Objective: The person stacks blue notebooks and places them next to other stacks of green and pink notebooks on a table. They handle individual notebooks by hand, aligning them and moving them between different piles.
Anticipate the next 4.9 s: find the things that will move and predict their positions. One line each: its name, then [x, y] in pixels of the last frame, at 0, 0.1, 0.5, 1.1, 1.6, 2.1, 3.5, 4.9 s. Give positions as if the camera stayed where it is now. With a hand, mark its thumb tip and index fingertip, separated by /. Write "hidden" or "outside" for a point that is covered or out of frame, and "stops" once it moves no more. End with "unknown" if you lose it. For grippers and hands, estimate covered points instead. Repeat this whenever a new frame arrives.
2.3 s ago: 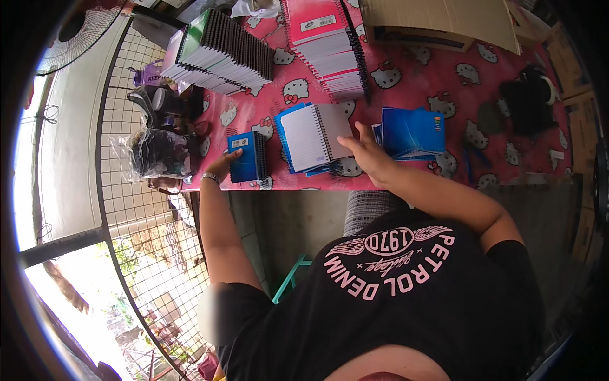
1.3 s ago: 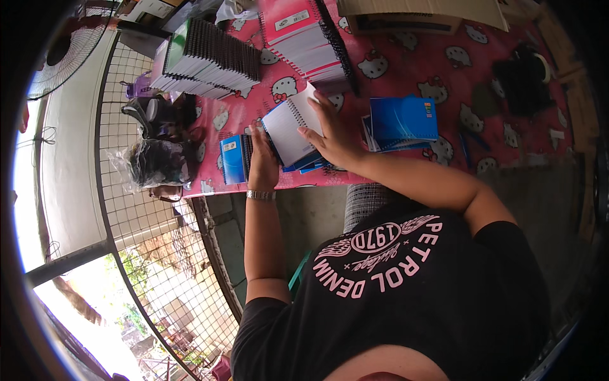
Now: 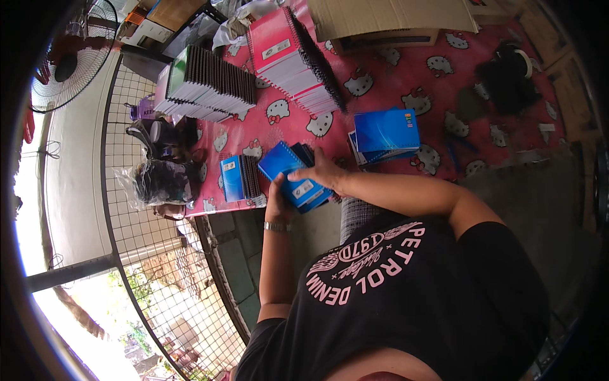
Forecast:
stack of blue spiral notebooks: [296, 176] [292, 177] outside [263, 8] [265, 9] [270, 11] [212, 160] [185, 164]
left hand: [277, 173]/[293, 166] [274, 181]/[283, 166] [200, 6]/outside [255, 6]/outside [280, 22]/[246, 4] [284, 27]/[249, 4] [187, 150]/[209, 148] [179, 163]/[188, 148]
right hand: [293, 179]/[308, 153] [293, 191]/[304, 141] [223, 1]/outside [278, 27]/outside [275, 33]/outside outside [200, 167]/[215, 150] [194, 152]/[200, 137]

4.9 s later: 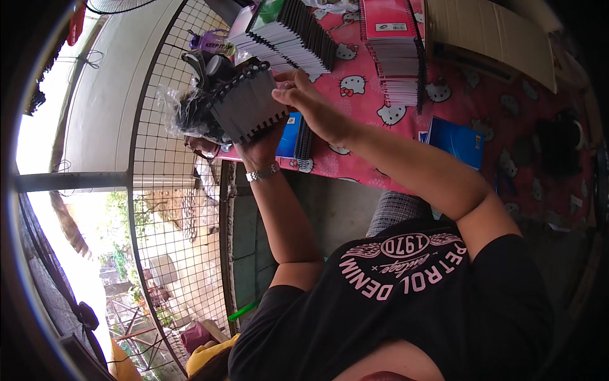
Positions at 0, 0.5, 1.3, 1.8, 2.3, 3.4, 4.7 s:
stack of blue spiral notebooks: [249, 103] [259, 95] [250, 104] [254, 108] [268, 154] [252, 188] [266, 132]
left hand: [239, 101]/[254, 90] [246, 92]/[262, 79] [232, 100]/[254, 81] [228, 109]/[248, 86] [243, 168]/[254, 147] [233, 184]/[245, 169] [233, 214]/[264, 170]
right hand: [275, 92]/[276, 81] [294, 78]/[290, 73] [294, 68]/[283, 80] [297, 44]/[289, 62] [246, 164]/[297, 128] [264, 152]/[274, 145] [280, 127]/[300, 102]

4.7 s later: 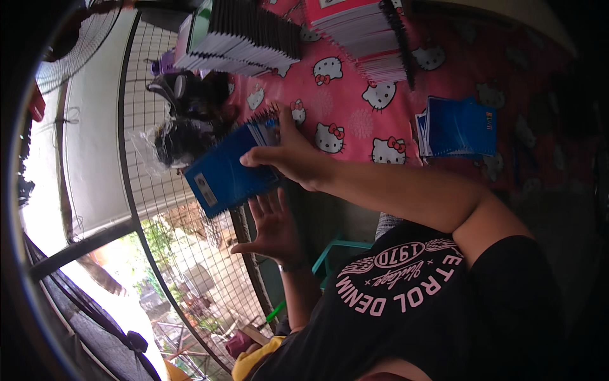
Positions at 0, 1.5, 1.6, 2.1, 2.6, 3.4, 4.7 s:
stack of blue spiral notebooks: [233, 167] [249, 145] [250, 145] [251, 145] [279, 152] stops
blue spiral notebook: [462, 127] [462, 127] [462, 127] [462, 127] [462, 127] [467, 120] [475, 124]
left hand: [232, 246]/[252, 192] [226, 144]/[238, 144] [228, 145]/[239, 143] [236, 135]/[211, 119] [294, 126]/[264, 97] [455, 121]/[464, 109] [483, 135]/[491, 125]
right hand: [245, 159]/[268, 111] [229, 148]/[278, 131] [231, 153]/[277, 132] [408, 119]/[388, 89] [550, 120]/[554, 114] [524, 120]/[518, 103] [530, 111]/[538, 80]

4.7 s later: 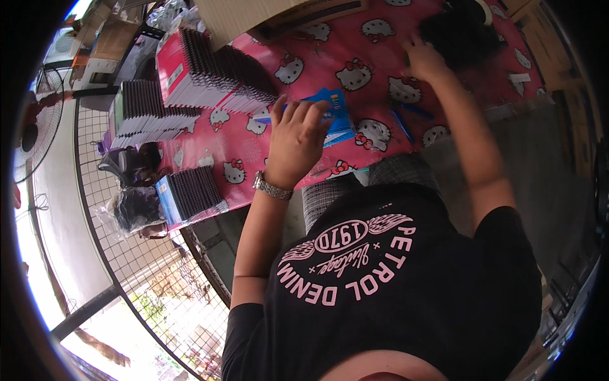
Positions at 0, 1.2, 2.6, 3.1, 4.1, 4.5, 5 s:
blue spiral notebook: [306, 115] [309, 121] [309, 110] [304, 106] [235, 169] stops
blue spiral notebook: hidden hidden [314, 130] [314, 130] [314, 130] [313, 115] [321, 108]
dark green pressing block: [409, 57] [319, 100] [380, 62] stops
blue-handled pliers: [406, 116] [406, 116] [399, 121] [326, 134] [408, 107] stops
left hand: [325, 118]/[326, 107] [302, 125]/[292, 111] [275, 120]/[268, 115] [275, 114]/[271, 110] [265, 180]/[255, 173] [324, 139]/[326, 127] [310, 105]/[309, 94]
right hand: [404, 68]/[400, 35] [326, 107]/[319, 97] [387, 98]/[400, 66] [332, 152]/[325, 112] [406, 77]/[410, 66] [420, 51]/[417, 39] [333, 124]/[325, 98]

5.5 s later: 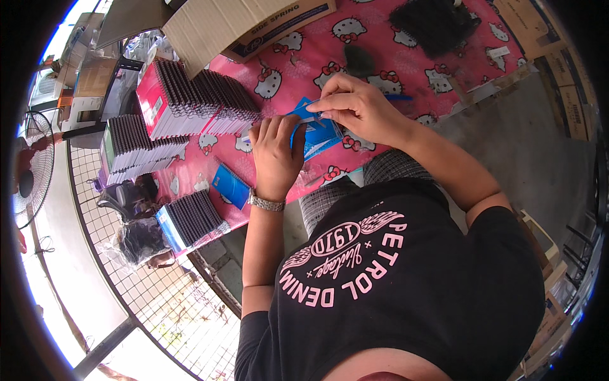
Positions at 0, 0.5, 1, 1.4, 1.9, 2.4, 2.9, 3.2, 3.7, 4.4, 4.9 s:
blue spiral notebook: [298, 127] [297, 127] [309, 133] [305, 134] [307, 130] [296, 125] [291, 119] [285, 125] [285, 121] [277, 128] [230, 214]
dark green pressing block: [359, 60] [359, 60] [353, 72] [319, 115] [304, 107] [283, 111] [306, 66] [373, 68] stops
blue-handled pliers: [397, 98] [397, 98] [397, 98] [397, 98] [397, 98] [397, 98] [397, 98] [375, 112] [359, 82] [253, 187] hidden
left hand: [302, 126]/[298, 118] [319, 129]/[313, 113] [306, 133]/[297, 122] [310, 134]/[295, 124] [309, 131]/[290, 117] [286, 128]/[273, 114] [276, 123]/[268, 117] [271, 128]/[265, 125] [272, 123]/[271, 122] [278, 145]/[271, 137] [237, 224]/[238, 230]
right hand: [327, 113]/[310, 105] [327, 129]/[318, 104] [351, 80]/[342, 68] [338, 115]/[314, 116] [320, 113]/[299, 111] [301, 119]/[289, 110] [300, 81]/[299, 67] [382, 103]/[392, 67] [377, 85]/[374, 70] [317, 179]/[294, 150] [234, 177]/[240, 169]

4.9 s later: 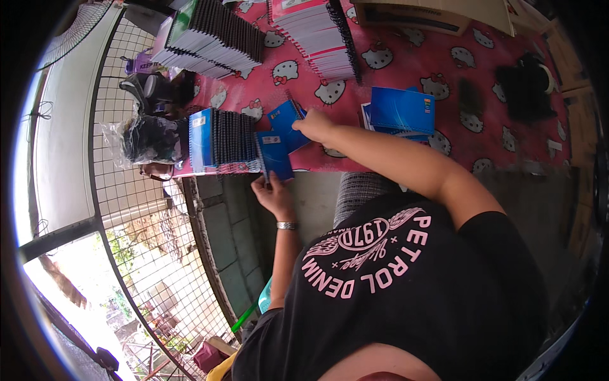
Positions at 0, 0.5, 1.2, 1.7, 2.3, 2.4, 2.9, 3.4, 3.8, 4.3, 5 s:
blue spiral notebook: [274, 156] [260, 164] [292, 129] [318, 125] stops
blue spiral notebook: [402, 110] [402, 110] [402, 110] [402, 110] [405, 106] [407, 106] [416, 106] [419, 106] [413, 111] stops
blue-handled pliers: hidden hidden [471, 130] [514, 135] stops
left hand: [271, 171]/[267, 177] [256, 179]/[251, 181] [290, 140]/[270, 137] [400, 138]/[410, 124] [396, 127]/[402, 123] [396, 128]/[404, 124] [403, 106]/[412, 94] [408, 107]/[411, 95] [400, 115]/[406, 105] [402, 118]/[406, 109] [403, 118]/[409, 110]
right hand: [294, 122]/[301, 118] [314, 124]/[306, 121] [451, 139]/[456, 116] [452, 81]/[456, 77] [495, 85]/[498, 79] [498, 87]/[498, 76] [489, 93]/[476, 76] [421, 131]/[427, 102] [435, 114]/[428, 104] [433, 122]/[430, 116] [435, 113]/[430, 103]

